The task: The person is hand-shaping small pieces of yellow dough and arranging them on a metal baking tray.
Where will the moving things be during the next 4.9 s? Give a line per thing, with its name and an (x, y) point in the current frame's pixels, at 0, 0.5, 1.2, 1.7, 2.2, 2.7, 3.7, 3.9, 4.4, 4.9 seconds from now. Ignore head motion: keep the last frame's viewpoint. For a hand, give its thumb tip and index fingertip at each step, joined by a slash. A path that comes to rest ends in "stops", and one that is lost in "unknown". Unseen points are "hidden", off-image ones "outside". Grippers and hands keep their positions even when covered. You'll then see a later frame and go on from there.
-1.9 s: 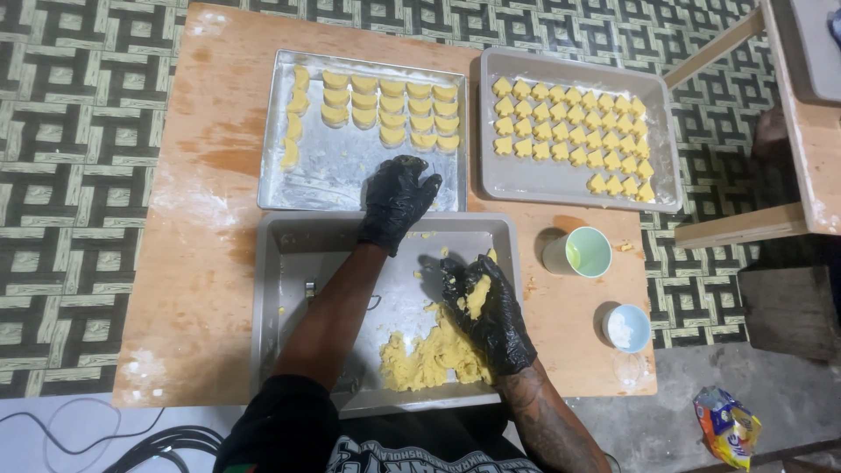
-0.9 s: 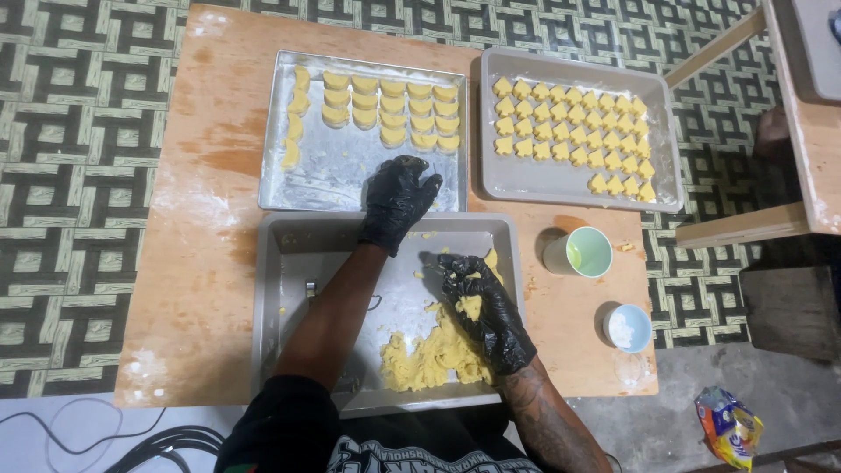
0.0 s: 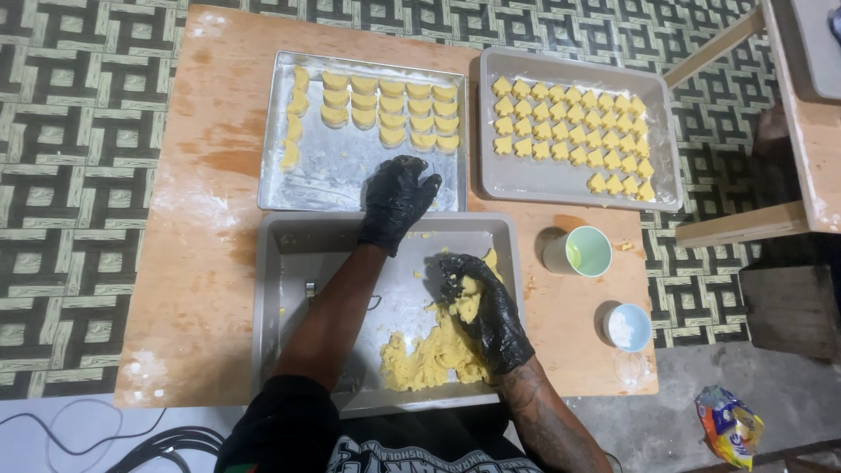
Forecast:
small piece of yellow dough: (467, 301) (457, 288) (476, 310) (464, 290) (474, 280) (470, 293) (469, 277) (465, 283) (476, 299) (471, 300)
right hand: (453, 251)/(456, 261) (454, 247)/(441, 248) (476, 247)/(479, 282) (463, 241)/(460, 260) (469, 236)/(454, 245) (480, 255)/(464, 266) (465, 241)/(443, 249) (488, 229)/(446, 239) (472, 252)/(466, 273) (470, 278)/(441, 256)

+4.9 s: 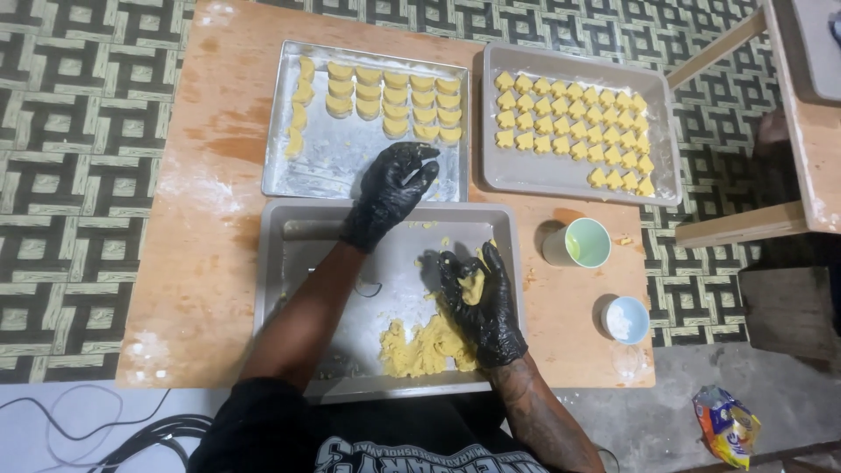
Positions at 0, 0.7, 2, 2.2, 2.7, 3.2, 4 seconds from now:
small piece of yellow dough: (472, 285) (472, 296) (411, 252) (399, 251) (396, 250) (394, 249) (411, 258)
metal crescent cookie cutter: (368, 288) hidden (382, 244) (383, 247) (382, 247) (382, 248) (377, 258)
left hand: (444, 168)/(437, 154) (382, 278)/(384, 259) (384, 246)/(380, 226) (386, 246)/(380, 225) (388, 249)/(382, 230) (382, 244)/(379, 235) (388, 266)/(387, 241)
right hand: (471, 262)/(443, 242) (450, 243)/(433, 250) (398, 250)/(396, 230) (387, 262)/(383, 241) (373, 254)/(381, 238) (394, 287)/(401, 244) (390, 268)/(389, 239)

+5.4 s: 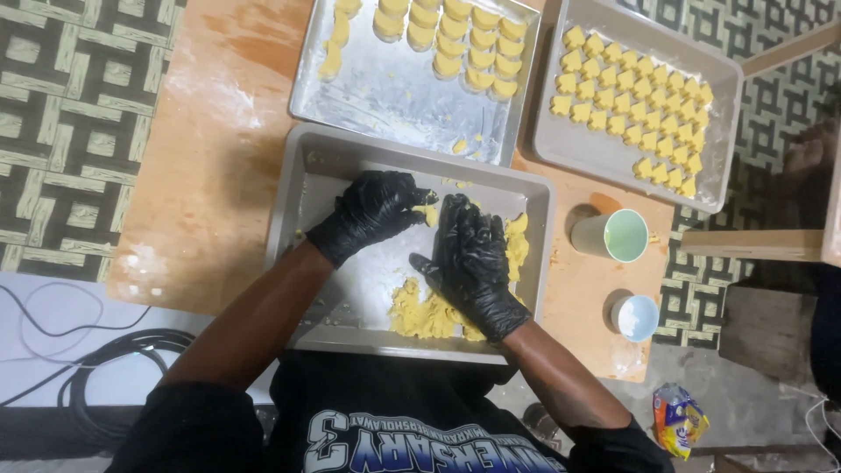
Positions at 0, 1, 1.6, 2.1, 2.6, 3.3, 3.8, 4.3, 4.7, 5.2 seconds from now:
small piece of yellow dough: hidden hidden hidden (433, 207) (431, 225) (435, 214) hidden hidden hidden hidden
metal crescent cookie cutter: (426, 212) (420, 199) hidden hidden hidden hidden (367, 224) stops
left hand: (423, 218)/(427, 197) (410, 213)/(415, 196) (391, 207)/(391, 192) (396, 208)/(394, 197) (406, 198)/(401, 190) (390, 129)/(460, 124) (441, 160)/(499, 164) (466, 196)/(498, 194) (460, 218)/(489, 200) (477, 206)/(506, 206)
right hand: (406, 265)/(443, 202) (402, 255)/(428, 188) (391, 261)/(409, 198) (421, 224)/(425, 178) (410, 237)/(411, 203) (429, 222)/(450, 189) (514, 231)/(534, 185) (523, 238)/(551, 218) (493, 260)/(489, 226) (470, 229)/(461, 199)

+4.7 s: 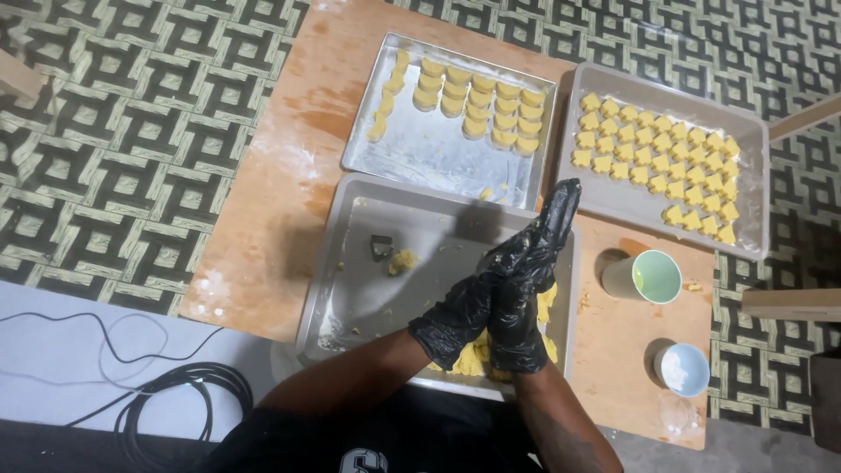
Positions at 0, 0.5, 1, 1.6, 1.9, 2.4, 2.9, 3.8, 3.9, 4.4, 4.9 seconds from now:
small piece of yellow dough: hidden hidden hidden (457, 231) (466, 229) (490, 222) (515, 214) (490, 215) (487, 218) (474, 226) (466, 215)
left hand: (487, 252)/(515, 237) (503, 242)/(531, 242) (487, 223)/(512, 229) (450, 177)/(498, 168) (457, 177)/(492, 162) (510, 247)/(502, 232) (530, 262)/(520, 203) (494, 230)/(492, 200) (488, 237)/(489, 208) (492, 246)/(485, 206) (483, 229)/(478, 192)
right hand: (512, 278)/(509, 248) (492, 253)/(483, 226) (526, 175)/(513, 141) (445, 235)/(458, 211) (458, 235)/(467, 218) (473, 234)/(481, 217) (518, 198)/(520, 199) (492, 206)/(486, 218) (485, 202)/(482, 217) (462, 212)/(472, 197) (480, 211)/(474, 199)

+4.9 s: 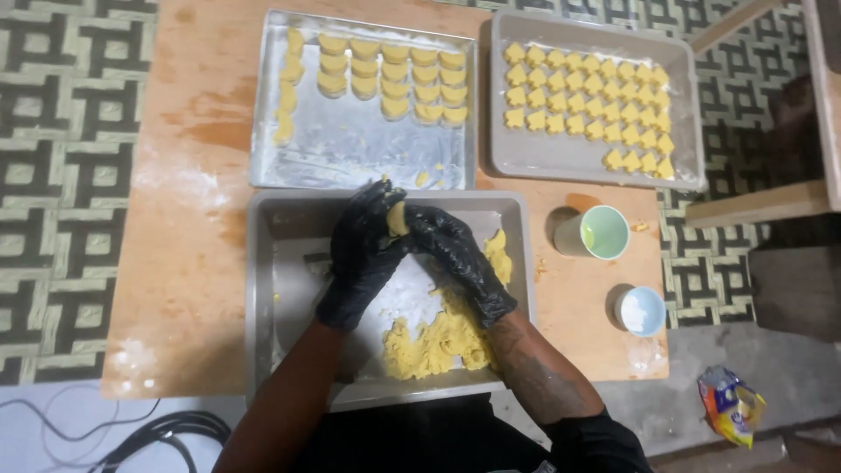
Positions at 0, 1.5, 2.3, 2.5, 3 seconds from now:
small piece of yellow dough: (397, 219) (404, 225) (409, 236) stops
left hand: (420, 229)/(404, 192) (421, 228)/(405, 202) (424, 236)/(409, 205) (425, 245)/(407, 208) (423, 232)/(408, 205)
right hand: (410, 213)/(403, 198) (389, 224)/(399, 216) (400, 210)/(406, 205) (401, 211)/(409, 205) (399, 218)/(403, 194)

